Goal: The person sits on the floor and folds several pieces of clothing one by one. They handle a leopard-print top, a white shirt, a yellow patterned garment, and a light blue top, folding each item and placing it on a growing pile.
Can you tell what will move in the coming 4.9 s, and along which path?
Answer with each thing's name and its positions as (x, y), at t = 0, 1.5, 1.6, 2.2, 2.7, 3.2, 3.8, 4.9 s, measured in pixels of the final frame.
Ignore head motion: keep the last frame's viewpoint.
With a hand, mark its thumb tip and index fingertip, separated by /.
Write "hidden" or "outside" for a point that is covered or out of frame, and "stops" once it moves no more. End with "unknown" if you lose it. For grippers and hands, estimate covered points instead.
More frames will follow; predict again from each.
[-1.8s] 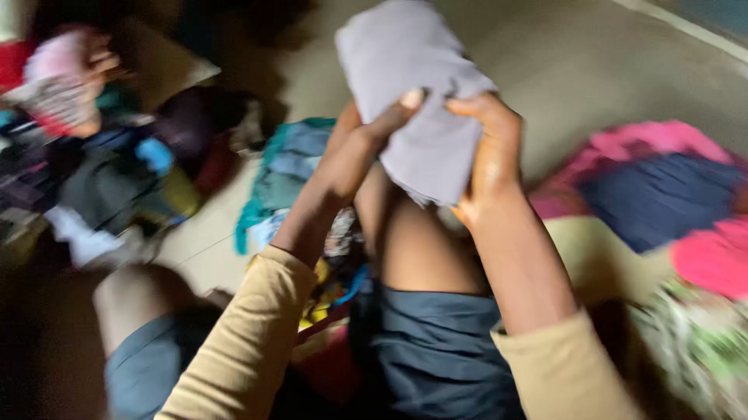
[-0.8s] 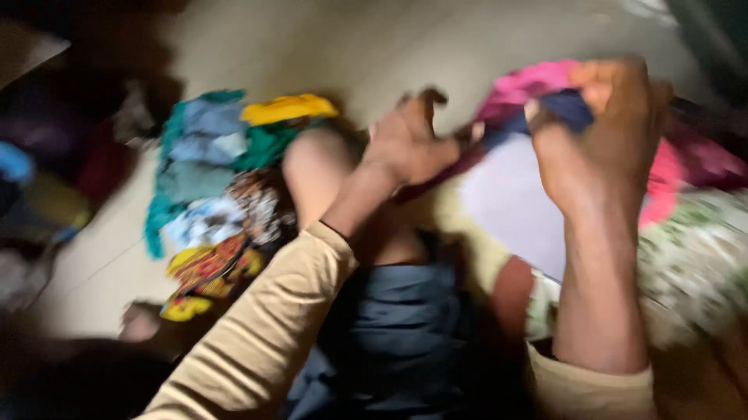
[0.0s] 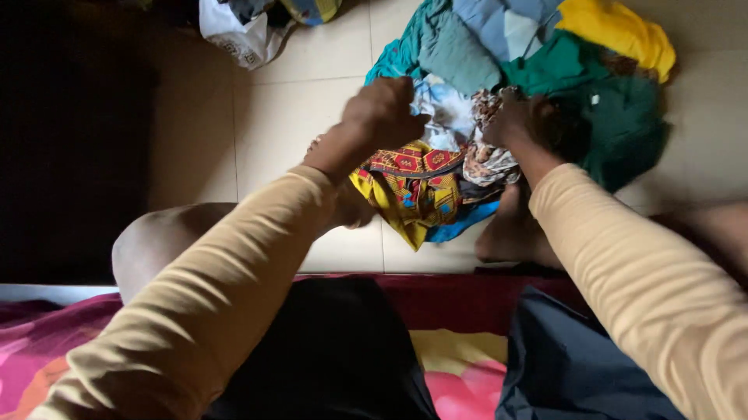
leopard-print top: (491, 146) (498, 188) (531, 161) (575, 184) (544, 142) (459, 102) (450, 216) (464, 197)
left hand: (427, 117)/(408, 109) outside outside/(295, 40) (350, 50)/outside (472, 65)/(475, 58) (333, 32)/(279, 26) (414, 102)/(385, 80) (529, 142)/outside
right hand: (487, 137)/(509, 95) (728, 5)/outside outside outside outside outside (500, 144)/(493, 141) (598, 28)/outside

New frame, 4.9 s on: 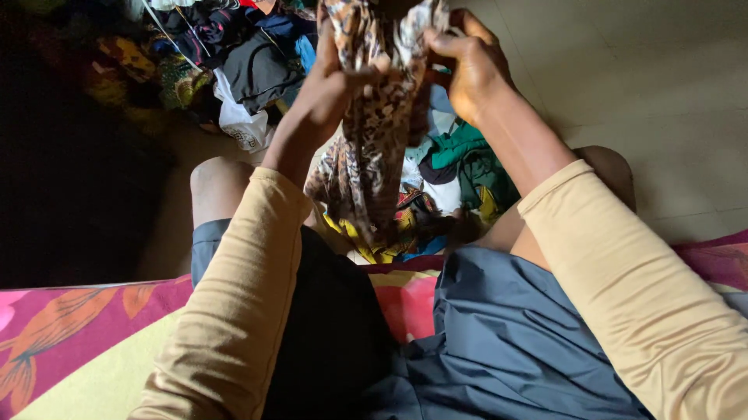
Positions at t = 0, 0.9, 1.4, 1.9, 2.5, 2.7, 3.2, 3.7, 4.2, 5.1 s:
leopard-print top: (374, 117) (409, 145) (418, 76) (397, 96) (400, 95) (393, 106) (379, 137) (389, 74) (380, 109) (373, 67)
left hand: (387, 66)/(349, 10) (379, 64)/(391, 32) (356, 51)/(358, 56) (311, 53)/(312, 34) (274, 82)/(285, 16) (260, 54)/(260, 18) (238, 70)/(226, 32) (224, 64)/(226, 43) (195, 37)/(203, 68) (160, 22)/(178, 44)
right hand: (424, 45)/(460, 21) (435, 78)/(455, 105) (447, 69)/(465, 81) (468, 66)/(487, 52) (516, 56)/(524, 7) (499, 83)/(491, 70) (528, 89)/(500, 86) (594, 49)/(580, 17) (553, 28)/(548, 14) outside/(580, 5)

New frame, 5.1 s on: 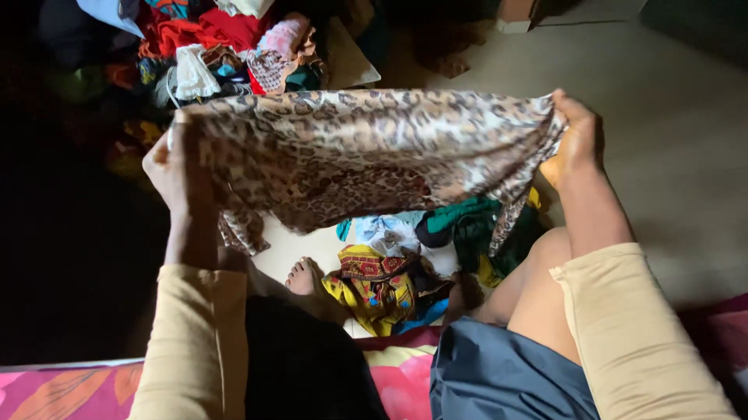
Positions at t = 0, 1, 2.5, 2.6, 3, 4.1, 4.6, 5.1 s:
leopard-print top: (368, 149) (403, 224) (382, 197) (377, 204) (409, 198) (283, 151) (315, 157) (356, 156)
left hand: (184, 118)/(198, 133) (387, 179)/(396, 151) (348, 146)/(366, 144) (352, 146)/(366, 148) (364, 147)/(349, 152) (255, 116)/(288, 114) (249, 116)/(282, 105) (343, 170)/(354, 156)
right hand: (552, 91)/(544, 98) (369, 179)/(383, 176) (388, 137)/(371, 154) (377, 166)/(382, 167) (396, 153)/(401, 143) (363, 201)/(349, 233) (405, 164)/(392, 161) (436, 144)/(403, 112)

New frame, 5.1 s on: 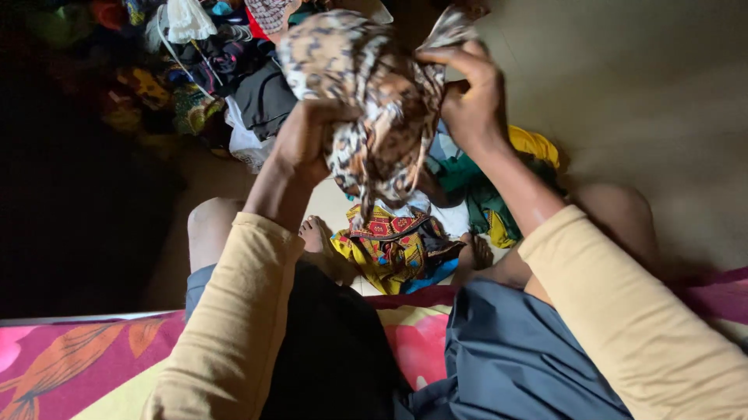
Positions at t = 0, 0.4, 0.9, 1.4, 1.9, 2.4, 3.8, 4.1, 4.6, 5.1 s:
leopard-print top: (368, 105) (379, 141) (385, 148) (384, 120) (378, 126) (390, 120) (318, 108) (331, 107) (390, 133) (398, 124)
left hand: (354, 120)/(366, 105) (347, 129)/(361, 115) (331, 108)/(341, 92) (355, 114)/(340, 113) (342, 94)/(358, 64) (412, 113)/(403, 90) (286, 81)/(306, 72) (325, 85)/(338, 92) (372, 92)/(389, 99) (392, 127)/(404, 120)
right hand: (457, 92)/(422, 54) (442, 98)/(437, 105) (449, 74)/(430, 97) (488, 45)/(452, 54) (449, 73)/(436, 96) (411, 110)/(401, 97) (346, 175)/(346, 92) (370, 147)/(351, 135) (427, 118)/(441, 85) (431, 127)/(410, 98)

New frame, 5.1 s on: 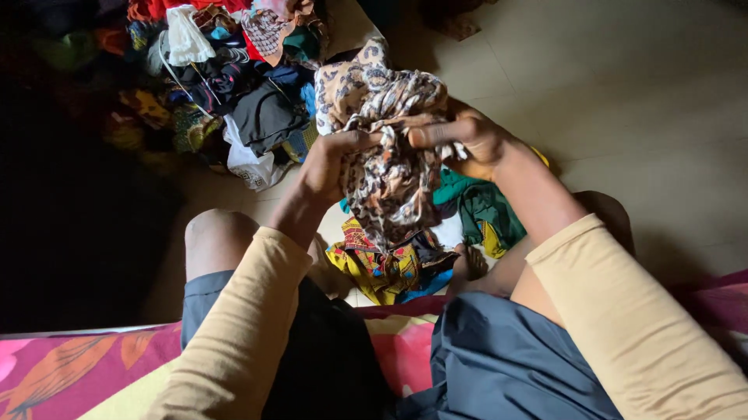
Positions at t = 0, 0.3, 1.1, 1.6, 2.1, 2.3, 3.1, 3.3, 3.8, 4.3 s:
leopard-print top: (383, 140) (398, 143) (407, 108) (394, 136) (381, 107) (378, 108) (395, 133) (400, 130) (399, 135) (457, 128)
left hand: (376, 143)/(389, 136) (375, 141)/(363, 102) (381, 131)/(379, 138) (359, 117)/(394, 127) (367, 112)/(356, 94) (363, 119)/(338, 78) (390, 126)/(364, 118) (391, 139)/(356, 104) (390, 142)/(401, 121) (428, 113)/(411, 144)
right hand: (412, 142)/(395, 115) (409, 134)/(394, 103) (473, 100)/(454, 89) (413, 90)/(418, 95) (442, 102)/(413, 89) (425, 95)/(401, 89) (397, 106)/(411, 94) (435, 80)/(446, 69) (434, 55)/(416, 103) (451, 95)/(487, 56)

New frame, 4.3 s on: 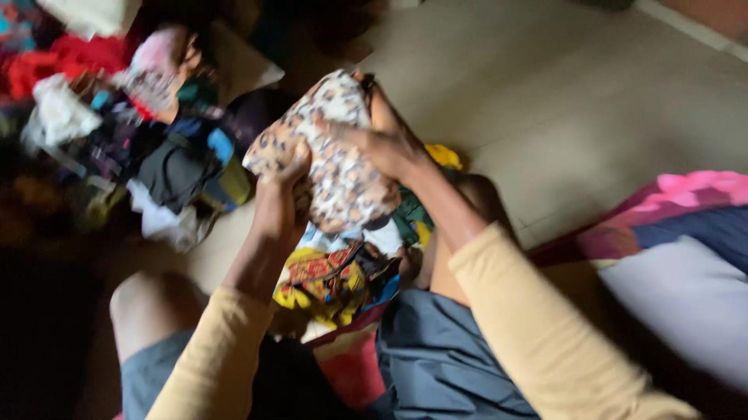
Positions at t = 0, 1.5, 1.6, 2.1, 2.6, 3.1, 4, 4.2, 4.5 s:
leopard-print top: (330, 152) outside outside outside outside hidden hidden hidden hidden
white and light blue garment: (327, 239) (327, 239) (327, 239) (327, 239) (327, 239) (327, 239) (308, 196) (277, 149) (251, 153)
left hand: (311, 141)/(304, 172) outside outside outside (531, 197)/(532, 152) (309, 188)/(302, 175) (319, 242)/(296, 226) (315, 209)/(277, 187) (281, 184)/(259, 187)
right hand: (323, 124)/(351, 82) outside outside outside (632, 170)/(615, 161) (338, 122)/(333, 127) (314, 193)/(314, 189) (290, 112)/(283, 114) (330, 69)/(315, 49)

